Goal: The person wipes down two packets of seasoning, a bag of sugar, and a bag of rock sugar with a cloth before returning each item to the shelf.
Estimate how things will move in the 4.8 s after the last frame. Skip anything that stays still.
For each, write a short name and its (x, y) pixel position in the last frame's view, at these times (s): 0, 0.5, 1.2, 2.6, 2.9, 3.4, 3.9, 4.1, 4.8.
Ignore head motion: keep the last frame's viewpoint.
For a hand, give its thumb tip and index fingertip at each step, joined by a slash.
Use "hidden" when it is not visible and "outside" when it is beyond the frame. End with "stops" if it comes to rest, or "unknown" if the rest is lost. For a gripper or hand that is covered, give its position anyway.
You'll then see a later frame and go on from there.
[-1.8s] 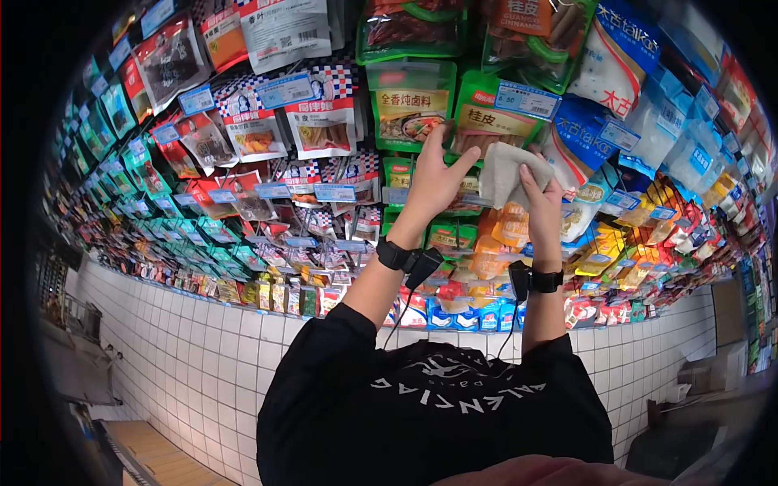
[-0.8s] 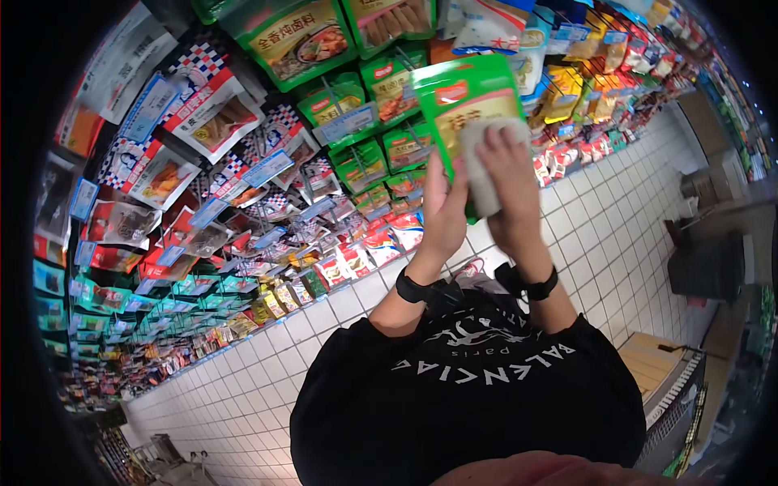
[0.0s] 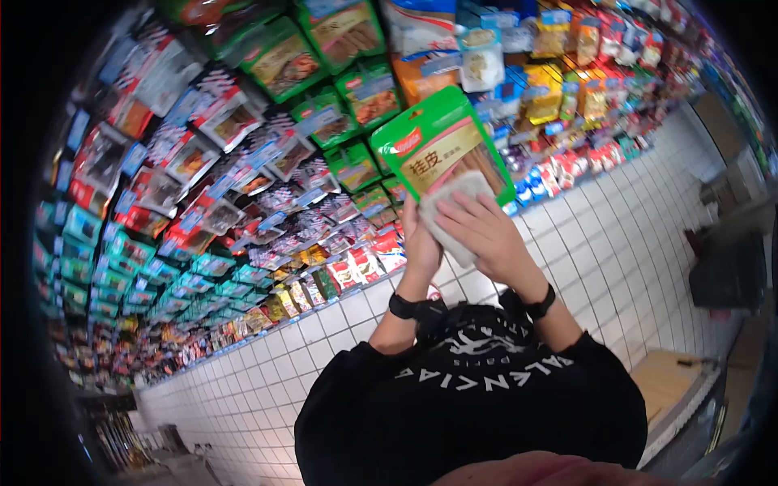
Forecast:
grey cleaning cloth: (452, 213) (534, 246) (513, 268) (482, 270) (463, 298) (463, 293) (506, 293) (517, 277) (477, 173)
green cinnamon packet: (442, 162) (468, 231) (486, 268) (471, 271) (427, 259) (435, 289) (458, 273) (475, 261) (426, 154)
left hand: (426, 199)/(427, 180) (447, 254)/(431, 228) (452, 277)/(489, 248) (445, 266)/(471, 252) (394, 263)/(427, 238) (415, 272)/(436, 257) (462, 260)/(422, 248) (467, 256)/(436, 244) (417, 175)/(402, 159)
right hand: (471, 240)/(440, 218) (517, 248)/(510, 219) (524, 278)/(512, 252) (495, 282)/(470, 255) (479, 298)/(446, 290) (477, 300)/(448, 285) (496, 289)/(482, 269) (491, 286)/(486, 267) (444, 180)/(447, 163)

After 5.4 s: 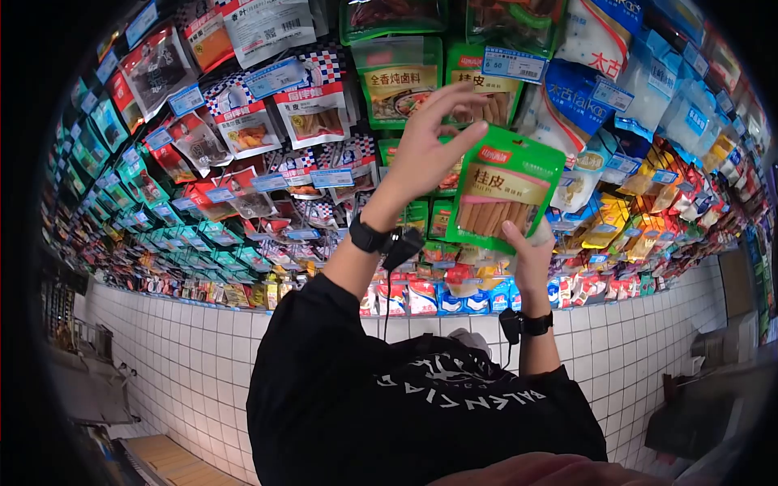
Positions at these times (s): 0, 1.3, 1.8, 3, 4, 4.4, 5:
grey cleaning cloth: (541, 233) hidden (547, 178) (561, 176) (577, 241) (547, 280) (493, 281)
green cinnamon packet: (504, 191) (491, 114) (484, 105) stops
blue and white Taikoo sugar bag: (568, 109) (568, 109) (568, 109) (568, 111) (577, 173) (544, 216) (493, 230)
left hand: (482, 132)/(482, 100) (489, 70)/(497, 51) (501, 161)/(506, 141) (555, 155)/(528, 128) (558, 210)/(560, 204) (528, 248)/(528, 233) (478, 259)/(480, 241)
right hand: (507, 223)/(518, 204) (503, 134)/(509, 124) (560, 167)/(563, 161) (561, 160)/(564, 153) (584, 226)/(579, 218) (550, 268)/(549, 255) (482, 300)/(483, 271)

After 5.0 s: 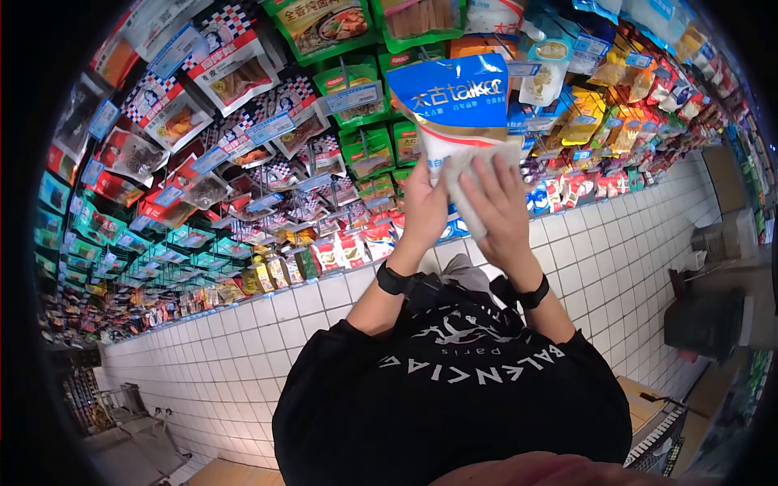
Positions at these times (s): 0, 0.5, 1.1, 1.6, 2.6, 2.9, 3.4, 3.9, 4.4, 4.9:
grey cleaning cloth: (478, 185) (473, 160) (504, 228) (574, 319) (608, 390) (557, 418) (567, 417) (600, 387) (542, 356) (550, 276)
blue and white Taikoo sugar bag: (462, 128) (481, 154) (416, 161) (535, 277) (563, 386) (572, 387) (574, 370) (561, 383) (530, 320) (499, 194)
left hand: (453, 163)/(451, 145) (463, 209)/(458, 188) (417, 195)/(419, 173) (519, 294)/(500, 258) (549, 388)/(566, 345) (543, 385)/(584, 352) (541, 377)/(564, 358) (545, 371)/(561, 355) (494, 311)/(528, 292) (506, 190)/(463, 159)
right hand: (470, 209)/(463, 175) (462, 191)/(452, 142) (504, 234)/(506, 208) (565, 315)/(565, 276) (596, 393)/(622, 379) (547, 430)/(549, 426) (559, 425)/(563, 423) (590, 393)/(608, 377) (540, 371)/(539, 353) (501, 266)/(526, 215)

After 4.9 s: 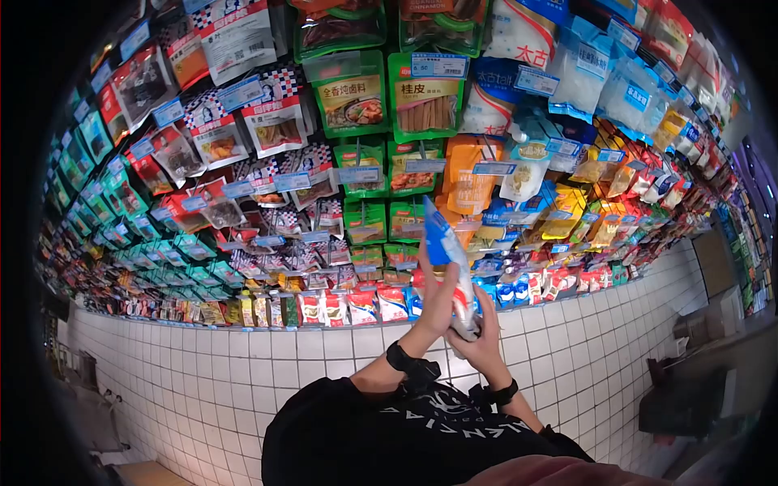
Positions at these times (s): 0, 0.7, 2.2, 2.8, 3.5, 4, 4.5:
grey cleaning cloth: (493, 343) (504, 259) (509, 183) (513, 159) (536, 198) (515, 232) (514, 252)
blue and white Taikoo sugar bag: (451, 267) (519, 192) (498, 127) (501, 115) (493, 110) stops
left hand: (458, 266)/(431, 238) (515, 201)/(489, 161) (542, 76)/(536, 58) (535, 98)/(531, 80) (534, 191)/(525, 176) (511, 221)/(502, 206) (506, 263)/(506, 260)
right hand: (452, 330)/(476, 289) (517, 234)/(502, 234) (518, 155)/(506, 149) (528, 134)/(513, 130) (547, 182)/(541, 175) (523, 223)/(522, 219) (523, 248)/(543, 233)

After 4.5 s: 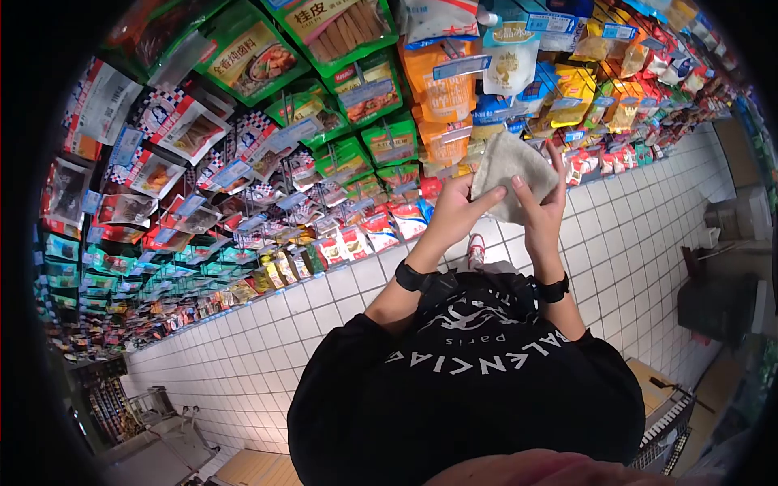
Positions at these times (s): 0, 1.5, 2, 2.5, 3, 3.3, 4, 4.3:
grey cleaning cloth: (511, 176) (603, 222) (605, 214) (629, 208) (612, 130) (553, 77) (578, 76) (583, 73)
light blue spouted rock sugar pouch: (511, 56) (511, 56) (511, 56) (511, 56) (511, 56) (511, 56) (547, 55) (552, 54)
left hand: (503, 192)/(503, 183) (602, 215)/(592, 197) (608, 211)/(600, 201) (580, 210)/(574, 199) (518, 152)/(504, 139) (504, 90)/(474, 73) (544, 73)/(527, 63) (548, 67)/(530, 65)
right hand: (520, 174)/(546, 145) (608, 214)/(613, 218) (609, 216)/(603, 204) (632, 206)/(633, 201) (623, 128)/(616, 121) (563, 67)/(550, 59) (585, 70)/(575, 64) (590, 69)/(581, 62)

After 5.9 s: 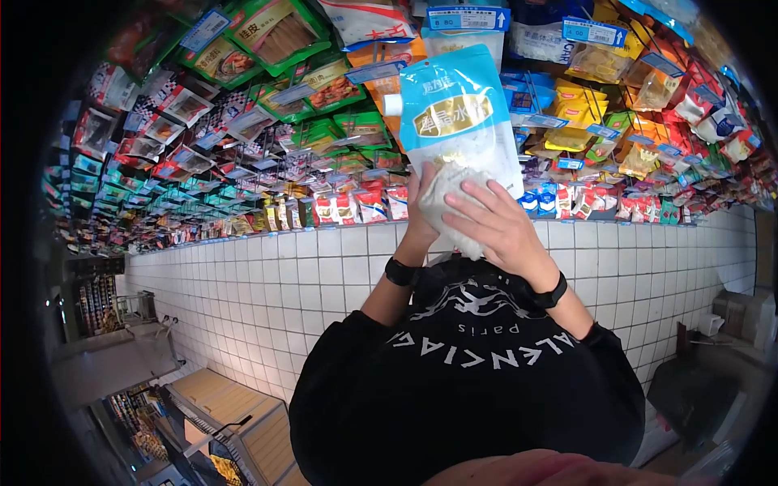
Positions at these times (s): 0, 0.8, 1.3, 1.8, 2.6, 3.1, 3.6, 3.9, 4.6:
grey cleaning cloth: (455, 207) (551, 229) (473, 276) (508, 240) (416, 289) (456, 213) (494, 223) (533, 197) hidden
light blue spouted rock sugar pouch: (459, 131) (483, 179) (444, 219) (474, 251) (438, 228) (423, 223) (444, 184) (482, 162) (520, 132)
left hand: (436, 172)/(444, 154) (454, 202)/(431, 174) (448, 235)/(457, 207) (459, 261)/(474, 232) (444, 278)/(431, 233) (424, 249)/(424, 217) (438, 190)/(414, 173) (467, 185)/(426, 155) (474, 122)/(452, 97)
right hand: (489, 226)/(452, 211) (529, 230)/(537, 199) (486, 294)/(470, 275) (521, 273)/(498, 247) (458, 295)/(410, 288) (478, 236)/(446, 213) (478, 227)/(473, 204) (498, 204)/(501, 180) (519, 177)/(525, 148)

